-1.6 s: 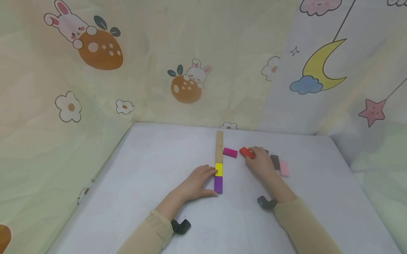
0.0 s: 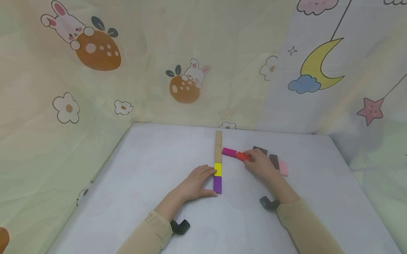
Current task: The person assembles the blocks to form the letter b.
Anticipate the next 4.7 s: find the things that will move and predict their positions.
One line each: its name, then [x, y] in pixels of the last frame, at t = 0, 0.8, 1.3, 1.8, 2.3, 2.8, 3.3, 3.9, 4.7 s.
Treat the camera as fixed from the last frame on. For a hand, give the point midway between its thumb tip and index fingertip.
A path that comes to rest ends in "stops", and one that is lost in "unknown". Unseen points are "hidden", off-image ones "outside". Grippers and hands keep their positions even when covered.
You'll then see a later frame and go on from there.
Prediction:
right hand: [246, 158] [245, 159] [245, 159] [245, 159] [257, 159] [280, 160] [286, 164] unknown

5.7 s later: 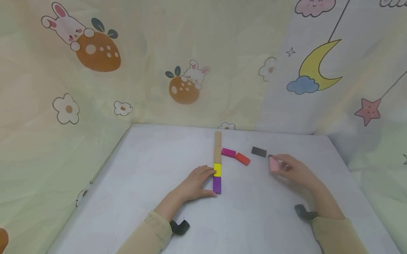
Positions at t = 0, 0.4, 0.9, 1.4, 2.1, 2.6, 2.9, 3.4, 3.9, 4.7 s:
light pink block: [274, 164] [267, 166] [257, 170] [253, 171] stops
right hand: [276, 165] [269, 167] [259, 170] [254, 171] [252, 170] [252, 171] [252, 172] [251, 172] [266, 161] [275, 160]

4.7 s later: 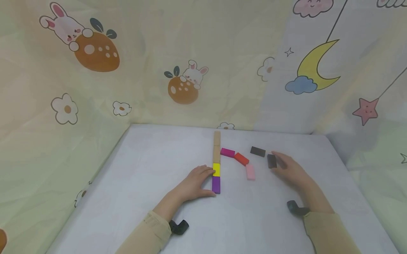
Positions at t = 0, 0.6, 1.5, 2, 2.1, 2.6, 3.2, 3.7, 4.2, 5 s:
dark brown block: [272, 162] [272, 161] [272, 160] [264, 160] [263, 161] [258, 167] [251, 180] [248, 185] [246, 188] [245, 188]
right hand: [274, 160] [275, 160] [273, 160] [265, 160] [264, 161] [261, 167] [253, 183] [249, 188] [247, 194] [245, 190]

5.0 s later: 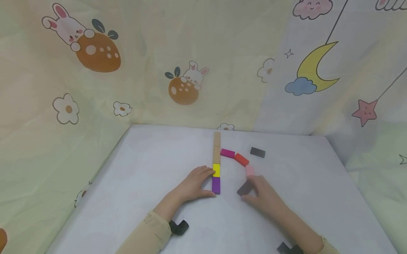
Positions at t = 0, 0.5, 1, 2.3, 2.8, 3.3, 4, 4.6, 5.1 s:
right hand: [245, 190] [246, 189] [246, 188] [251, 181] [268, 162] [268, 153] [265, 153] [268, 153] [264, 151]

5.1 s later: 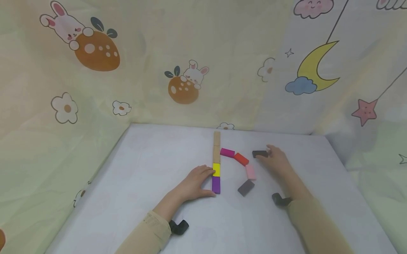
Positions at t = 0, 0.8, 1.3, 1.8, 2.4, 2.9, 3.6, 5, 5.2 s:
black block: [260, 154] [260, 153] [263, 153] [264, 156] [260, 167] [242, 186] [233, 201] stops
right hand: [264, 151] [264, 152] [266, 153] [267, 156] [261, 167] [242, 187] [234, 203] [240, 202] [240, 201]

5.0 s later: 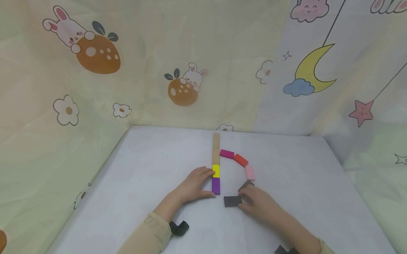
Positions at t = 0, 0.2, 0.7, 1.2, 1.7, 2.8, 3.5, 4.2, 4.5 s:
black block: [233, 201] [233, 199] [231, 196] [229, 194] stops
right hand: [240, 203] [240, 201] [237, 199] [236, 197] [242, 190] [237, 197] stops

